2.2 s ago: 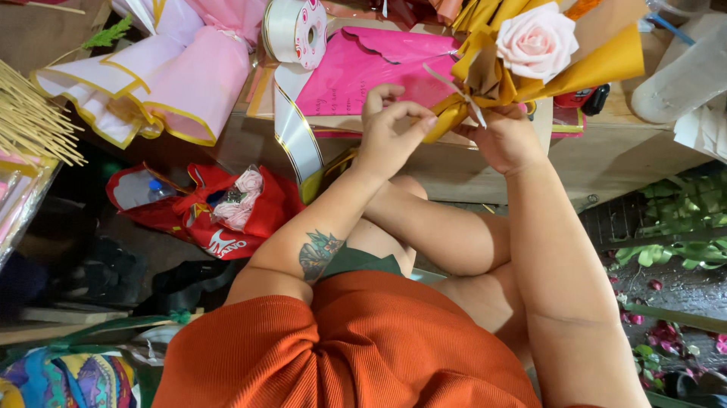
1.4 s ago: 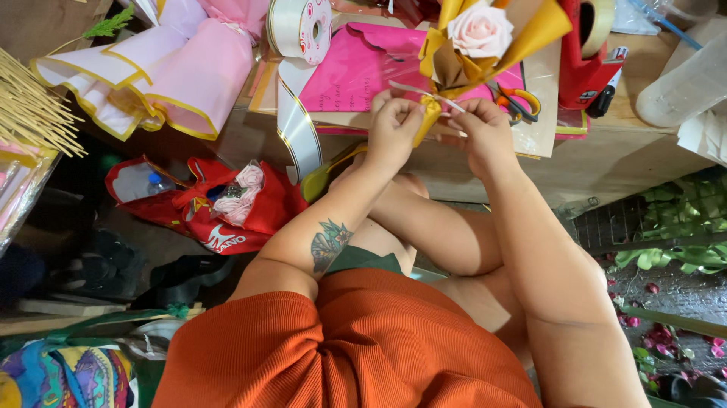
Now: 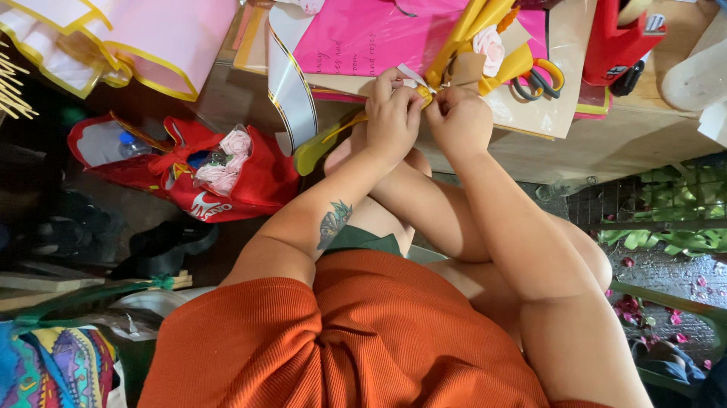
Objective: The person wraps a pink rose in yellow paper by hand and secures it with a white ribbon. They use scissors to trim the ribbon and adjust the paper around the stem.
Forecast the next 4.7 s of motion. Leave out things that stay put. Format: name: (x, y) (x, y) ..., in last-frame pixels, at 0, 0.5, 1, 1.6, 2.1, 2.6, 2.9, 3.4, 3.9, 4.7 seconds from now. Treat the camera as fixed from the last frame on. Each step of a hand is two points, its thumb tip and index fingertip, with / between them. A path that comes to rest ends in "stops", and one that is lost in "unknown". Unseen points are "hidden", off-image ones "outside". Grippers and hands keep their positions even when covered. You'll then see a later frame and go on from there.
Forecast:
pink rose bouquet in yellow paper: (471, 59) (469, 60) (471, 59) (488, 50) (491, 47) (444, 34) (475, 49) (535, 49) (541, 48) (552, 47)
left hand: (421, 100)/(414, 100) (417, 104)/(412, 104) (419, 104)/(411, 104) (397, 94)/(390, 96) (422, 104)/(419, 102) (402, 80)/(400, 80) (424, 93)/(424, 88) (440, 77)/(434, 72) (453, 81)/(443, 71) (458, 66)/(451, 70)
right hand: (432, 103)/(437, 107) (437, 103)/(435, 114) (433, 101)/(433, 114) (450, 90)/(449, 90) (452, 88)/(451, 92) (417, 117)/(416, 121) (464, 86)/(448, 93) (466, 85)/(471, 56) (468, 79)/(481, 46) (470, 85)/(483, 56)

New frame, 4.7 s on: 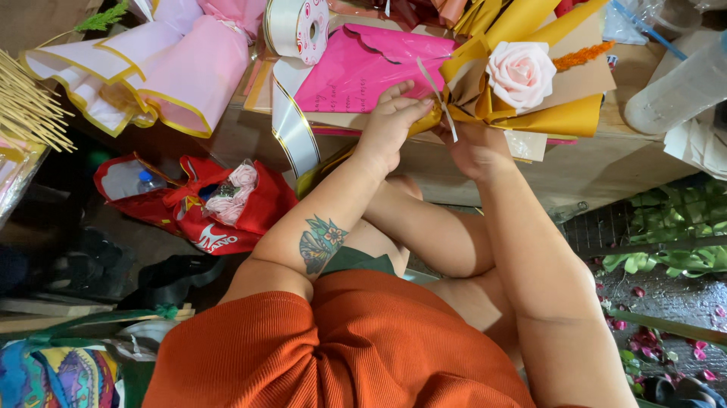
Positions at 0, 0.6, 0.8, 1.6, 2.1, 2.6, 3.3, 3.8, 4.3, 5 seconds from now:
pink rose bouquet in yellow paper: (509, 82) (491, 53) (501, 63) (504, 88) (503, 83) (487, 53) (584, 68) (567, 69) (564, 72) (500, 63)
left hand: (432, 100)/(428, 104) (425, 101)/(420, 91) (425, 109)/(424, 97) (434, 124)/(445, 119) (425, 119)/(438, 117) (416, 104)/(416, 95) (409, 116)/(406, 122) (429, 124)/(425, 123) (442, 119)/(437, 119) (427, 121)/(412, 89)
right hand: (443, 115)/(452, 91) (430, 117)/(433, 112) (448, 108)/(444, 104) (451, 120)/(464, 116) (448, 121)/(451, 119) (436, 113)/(440, 91) (531, 85)/(502, 73) (503, 106)/(487, 78) (510, 108)/(495, 76) (470, 121)/(465, 102)

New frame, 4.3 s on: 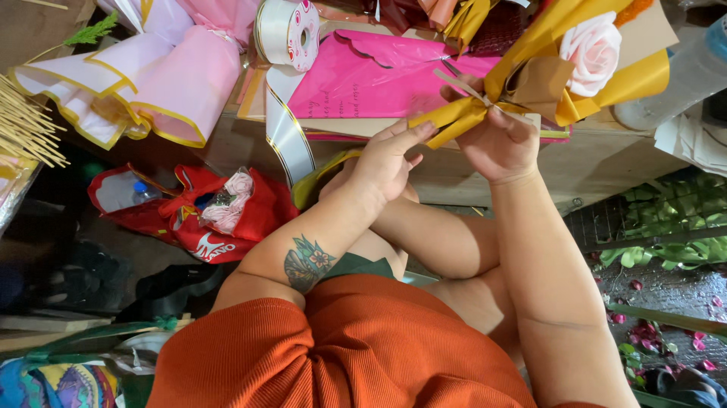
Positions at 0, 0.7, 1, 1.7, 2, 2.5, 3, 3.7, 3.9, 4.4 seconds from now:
pink rose bouquet in yellow paper: (552, 73) (490, 65) (405, 90) (415, 97) (419, 99) (401, 100) (402, 80) (402, 74) (401, 69) (398, 68)
left hand: (434, 122)/(429, 122) (419, 124)/(403, 93) (412, 133)/(405, 132) (409, 140)/(409, 145) (394, 140)/(396, 143) (390, 146)/(379, 142) (400, 121)/(398, 114) (408, 117)/(406, 114) (410, 118)/(406, 110) (407, 110)/(409, 115)
right hand: (500, 110)/(484, 78) (462, 124)/(456, 105) (430, 126)/(446, 99) (440, 111)/(438, 115) (435, 130)/(436, 135) (409, 141)/(410, 139) (398, 140)/(407, 120) (411, 124)/(411, 121) (412, 125)/(415, 116) (415, 122)/(418, 107)

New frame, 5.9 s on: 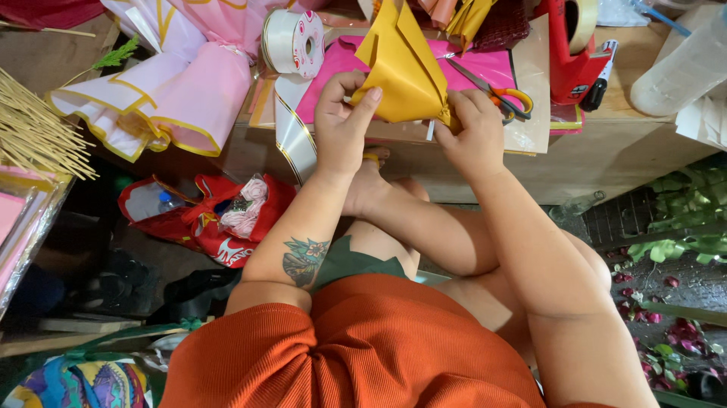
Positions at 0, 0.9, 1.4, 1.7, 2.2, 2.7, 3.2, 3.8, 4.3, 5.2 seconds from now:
pink rose bouquet in yellow paper: (407, 79) (401, 54) (383, 53) (381, 48) (377, 43) (381, 48) (382, 46) (374, 46) (375, 46) (370, 58)
left hand: (376, 90)/(366, 85) (426, 105)/(417, 88) (396, 87)/(387, 95) (394, 87)/(386, 95) (392, 88)/(381, 87) (404, 94)/(392, 81) (401, 86)/(395, 88) (362, 65)/(357, 73) (343, 65)/(334, 62) (392, 98)/(383, 88)
right hand: (436, 120)/(447, 94) (445, 109)/(465, 91) (416, 136)/(438, 90) (426, 125)/(445, 99) (425, 119)/(433, 96) (429, 117)/(445, 89) (427, 120)/(444, 89) (429, 123)/(440, 94) (437, 120)/(447, 88) (430, 127)/(443, 93)

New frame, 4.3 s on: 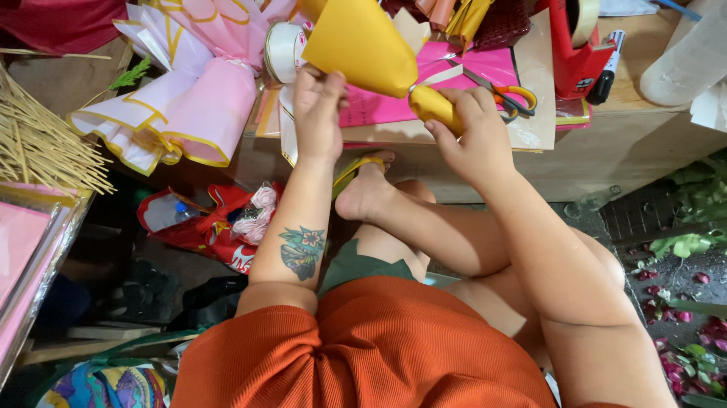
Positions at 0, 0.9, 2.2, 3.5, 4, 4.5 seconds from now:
pink rose bouquet in yellow paper: (368, 54) (366, 66) (399, 79) (401, 84) (416, 87) (426, 84)
left hand: (338, 75)/(329, 72) (390, 103)/(380, 94) (402, 106)/(397, 91) (377, 88)/(383, 103) (388, 94)/(396, 99) (423, 129)/(392, 76)
right hand: (433, 124)/(442, 92) (427, 130)/(438, 97) (431, 137)/(430, 131) (488, 88)/(447, 104) (443, 131)/(448, 121) (464, 118)/(459, 117)

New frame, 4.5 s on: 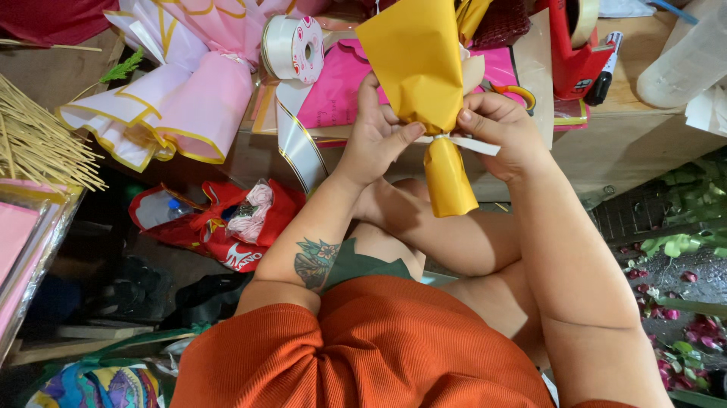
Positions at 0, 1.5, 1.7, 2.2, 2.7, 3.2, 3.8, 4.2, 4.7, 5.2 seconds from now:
pink rose bouquet in yellow paper: (425, 79) (394, 74) (398, 73) (383, 75) (360, 77) (351, 76) (405, 124) (438, 91) (442, 91) (444, 101)
left hand: (421, 125)/(390, 70) (389, 104)/(394, 97) (393, 108)/(397, 101) (344, 71)/(345, 76) (294, 50)/(301, 59) (297, 70)/(327, 46) (299, 81)/(361, 64) (390, 144)/(391, 117) (418, 147)/(414, 117) (428, 134)/(413, 111)
right hand: (463, 114)/(457, 113) (445, 126)/(430, 118) (446, 125)/(431, 117) (424, 148)/(418, 132) (414, 161)/(411, 124) (425, 144)/(402, 109) (386, 166)/(394, 129) (408, 144)/(423, 100) (476, 103)/(499, 63) (503, 89)/(512, 109)

